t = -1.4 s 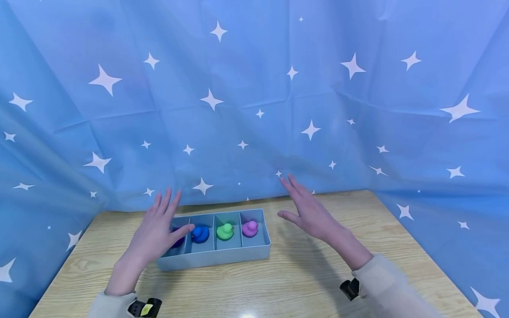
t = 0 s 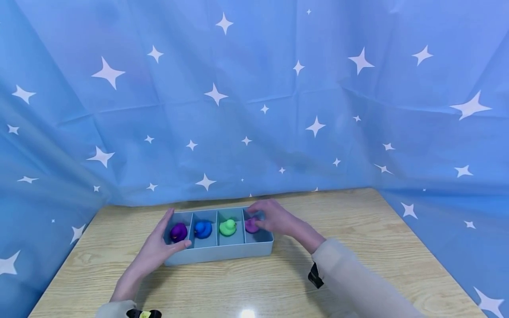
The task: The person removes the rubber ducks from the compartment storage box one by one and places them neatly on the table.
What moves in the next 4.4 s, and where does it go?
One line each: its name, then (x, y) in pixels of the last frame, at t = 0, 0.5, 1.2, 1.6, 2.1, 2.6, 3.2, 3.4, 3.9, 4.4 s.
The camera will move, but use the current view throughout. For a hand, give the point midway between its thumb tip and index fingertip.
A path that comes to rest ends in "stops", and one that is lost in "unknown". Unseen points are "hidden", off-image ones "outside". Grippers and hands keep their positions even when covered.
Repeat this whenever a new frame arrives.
pink rubber duck: (251, 226) (251, 226) (252, 224) (252, 225) (252, 225) (253, 224) (256, 221) (260, 218) (277, 210) (284, 221)
right hand: (256, 219) (255, 218) (258, 222) (256, 226) (255, 226) (255, 225) (257, 222) (261, 218) (279, 210) (286, 221)

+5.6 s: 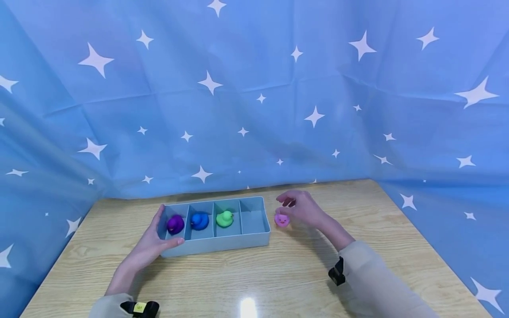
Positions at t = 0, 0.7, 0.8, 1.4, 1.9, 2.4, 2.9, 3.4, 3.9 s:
right hand: (283, 207) (255, 205) (250, 205) (229, 210) (229, 212) (229, 213) (229, 215) (229, 220) (225, 225)

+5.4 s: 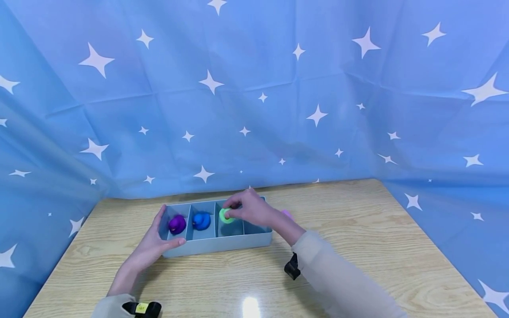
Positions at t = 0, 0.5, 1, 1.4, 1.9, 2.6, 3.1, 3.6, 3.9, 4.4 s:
green rubber duck: (227, 216) (241, 209) (267, 205) (285, 206) (298, 212) (304, 217) stops
right hand: (229, 213) (246, 209) (273, 205) (292, 206) (304, 213) (310, 216) (309, 216) (308, 211) (301, 203) (279, 202)

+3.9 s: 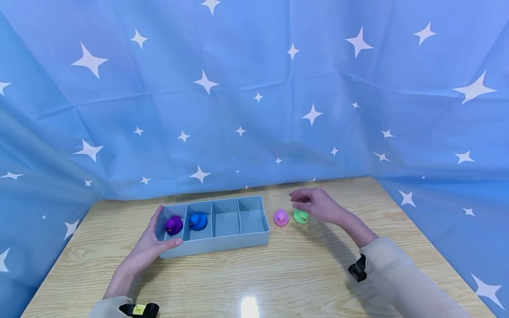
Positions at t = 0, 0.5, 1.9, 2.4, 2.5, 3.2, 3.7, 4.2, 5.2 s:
right hand: (298, 202) (275, 201) (209, 207) (199, 207) (199, 208) (198, 216) (199, 218) (198, 221) (198, 224)

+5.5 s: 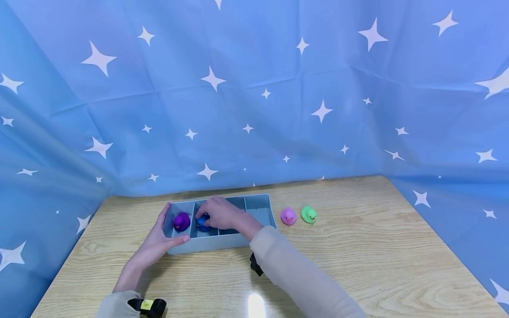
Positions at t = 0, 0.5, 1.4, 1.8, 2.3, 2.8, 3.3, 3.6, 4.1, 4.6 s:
blue rubber duck: (203, 222) (203, 222) (205, 216) (223, 212) (261, 205) (297, 202) (321, 205) (331, 209) (333, 215) (332, 215)
right hand: (205, 222) (207, 221) (210, 216) (229, 211) (267, 205) (305, 201) (328, 205) (337, 209) (340, 213) (340, 215)

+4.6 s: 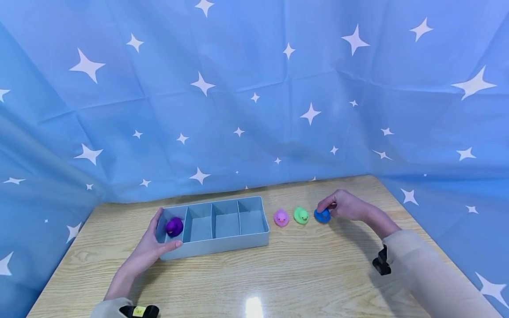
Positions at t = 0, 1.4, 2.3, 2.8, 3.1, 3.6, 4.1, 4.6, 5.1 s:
right hand: (331, 215) (328, 211) (312, 202) (253, 204) (229, 205) (212, 214) (194, 216) (185, 219) (180, 219)

